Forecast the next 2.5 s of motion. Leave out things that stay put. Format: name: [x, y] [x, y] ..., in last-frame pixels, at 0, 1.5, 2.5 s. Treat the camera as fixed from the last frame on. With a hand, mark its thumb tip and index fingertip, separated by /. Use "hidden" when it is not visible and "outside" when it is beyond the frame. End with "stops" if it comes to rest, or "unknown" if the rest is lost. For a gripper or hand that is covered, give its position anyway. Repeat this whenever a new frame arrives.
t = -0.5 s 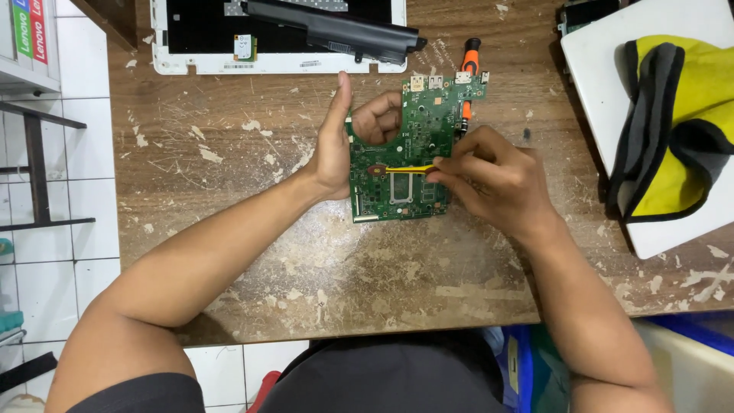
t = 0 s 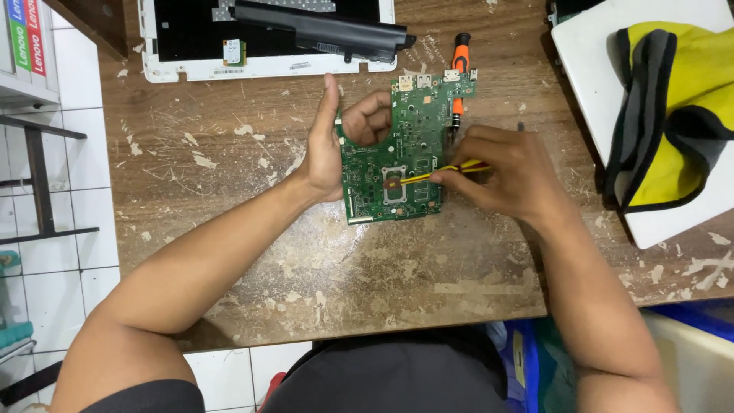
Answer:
green laptop motherboard: [405, 151] [426, 138] [422, 123]
yellow toothbrush: [434, 176] [452, 153] [466, 144]
left hand: [325, 82]/[401, 100] [390, 131]/[413, 105] [412, 159]/[402, 107]
right hand: [432, 179]/[450, 173] [453, 153]/[470, 155] [464, 151]/[489, 152]

